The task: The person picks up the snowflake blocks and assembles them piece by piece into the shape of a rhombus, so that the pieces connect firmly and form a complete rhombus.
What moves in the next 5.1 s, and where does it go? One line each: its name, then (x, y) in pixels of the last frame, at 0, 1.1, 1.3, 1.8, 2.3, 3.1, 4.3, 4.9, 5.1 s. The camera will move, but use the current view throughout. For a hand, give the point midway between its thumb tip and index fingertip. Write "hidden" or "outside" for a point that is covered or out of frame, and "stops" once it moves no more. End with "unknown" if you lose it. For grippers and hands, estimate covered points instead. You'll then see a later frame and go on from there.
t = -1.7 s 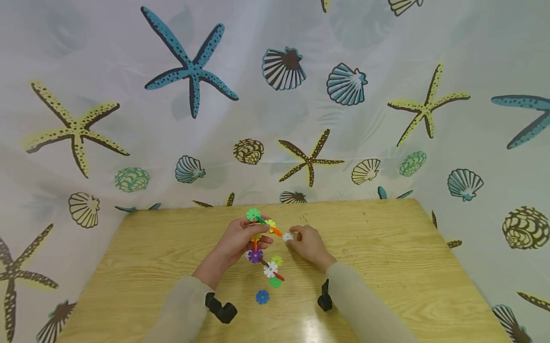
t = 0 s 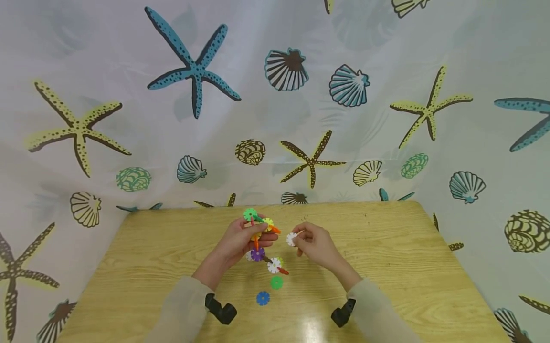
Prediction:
white snowflake block: (292, 239) (286, 238) (286, 239) (284, 241) (282, 240) (282, 238) (274, 234) stops
right hand: (276, 230) (271, 229) (271, 229) (270, 231) (267, 231) (268, 229) (269, 243) (265, 252) (263, 253)

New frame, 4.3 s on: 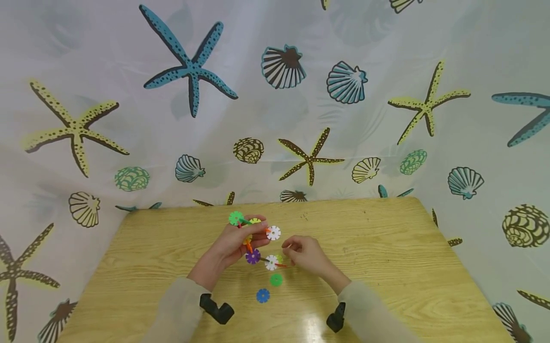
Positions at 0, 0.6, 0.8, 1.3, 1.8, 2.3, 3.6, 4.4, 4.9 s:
yellow snowflake block: (279, 258) (279, 258) (279, 258) (281, 259) (283, 253) (288, 239) (282, 233) stops
right hand: (268, 241) (265, 250) (262, 251) (266, 251) (271, 244) (274, 233) (270, 229) stops

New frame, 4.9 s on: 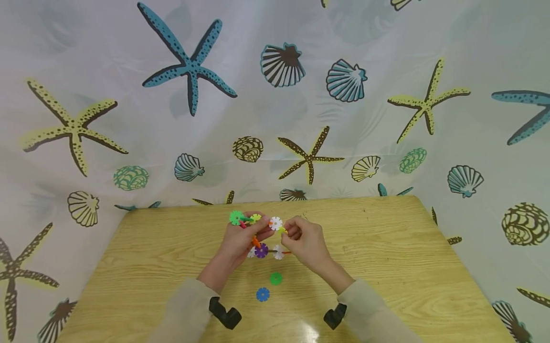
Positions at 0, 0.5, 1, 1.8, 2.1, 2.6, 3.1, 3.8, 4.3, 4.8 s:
multicolored snowflake block assembly: (257, 238) (257, 239) (257, 239) (258, 239) (257, 239) (261, 241) (262, 241) (269, 246) (270, 258) (264, 246)
white snowflake block: (276, 223) (276, 223) (276, 221) (278, 223) (277, 223) (280, 224) (281, 223) (281, 221) (273, 231) (263, 222)
yellow snowflake block: (283, 230) (283, 229) (283, 228) (284, 226) (283, 227) (286, 227) (288, 226) (290, 223) (281, 229) (271, 216)
left hand: (254, 213) (256, 213) (257, 213) (258, 214) (258, 214) (258, 210) (250, 208) (254, 216) (262, 221) (252, 215)

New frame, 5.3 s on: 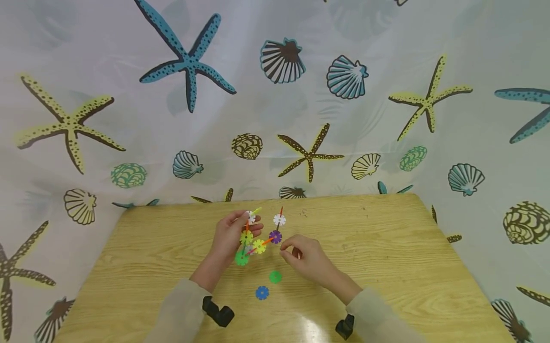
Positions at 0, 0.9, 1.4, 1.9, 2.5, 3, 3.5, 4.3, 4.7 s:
multicolored snowflake block assembly: (257, 239) (259, 241) (257, 242) (258, 243) (260, 248) (263, 251) (265, 254) stops
white snowflake block: (250, 217) (251, 218) (251, 219) (253, 221) (257, 226) (263, 229) (266, 232) (267, 235) (266, 236)
yellow snowflake block: (257, 210) (257, 210) (257, 211) (258, 213) (263, 219) (269, 222) (273, 225) (274, 228) (273, 230)
green snowflake block: (275, 276) (275, 277) (279, 274) (292, 246) (294, 228) (289, 223) (285, 223) (283, 225) (282, 227)
left hand: (240, 209) (240, 209) (240, 209) (242, 211) (246, 215) (252, 218) (255, 220) stops
right hand: (266, 244) (259, 267) (263, 261) (277, 235) (279, 219) (274, 214) (270, 213) stops

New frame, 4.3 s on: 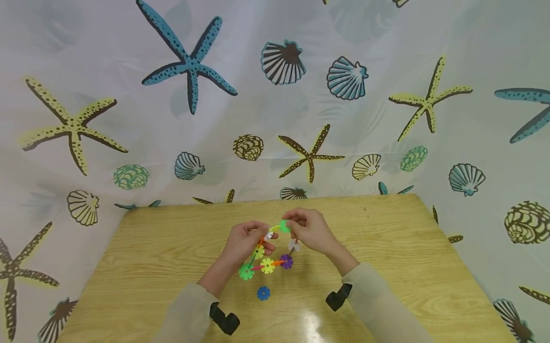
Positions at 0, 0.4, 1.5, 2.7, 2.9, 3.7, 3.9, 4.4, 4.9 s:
multicolored snowflake block assembly: (266, 256) (266, 258) (268, 257) (265, 259) (262, 253) (261, 249) (260, 248) stops
white snowflake block: (268, 235) (267, 237) (268, 235) (259, 239) (253, 235) (248, 233) (247, 232) stops
yellow snowflake block: (275, 229) (274, 230) (274, 228) (265, 231) (258, 227) (251, 224) (250, 222) stops
green snowflake block: (284, 226) (283, 227) (282, 226) (273, 227) (265, 221) (256, 217) (255, 215) stops
left hand: (258, 223) (257, 224) (257, 222) (258, 219) (253, 216) (245, 213) (244, 212) stops
right hand: (270, 217) (269, 217) (267, 217) (267, 216) (269, 220) (259, 271) (257, 279) (252, 281) (252, 281)

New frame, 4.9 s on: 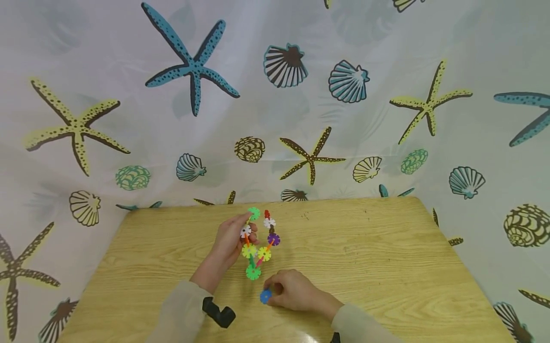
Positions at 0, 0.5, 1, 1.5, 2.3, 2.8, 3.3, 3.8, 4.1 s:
multicolored snowflake block assembly: (260, 246) (261, 248) (262, 252) (266, 257) (270, 263) (270, 266) stops
white snowflake block: (245, 231) (247, 233) (249, 236) (254, 239) (260, 244) (262, 247) stops
yellow snowflake block: (248, 221) (250, 224) (252, 227) (259, 230) (266, 235) (269, 238) stops
green snowflake block: (253, 213) (255, 217) (258, 220) (266, 223) (273, 229) (276, 233) stops
blue snowflake block: (266, 296) (278, 285) (292, 249) (294, 231) (290, 224) (288, 225) stops
left hand: (242, 210) (243, 212) (246, 216) (252, 220) (260, 224) (263, 228) stops
right hand: (253, 283) (263, 270) (278, 241) (279, 226) (275, 220) (274, 219) (272, 221) stops

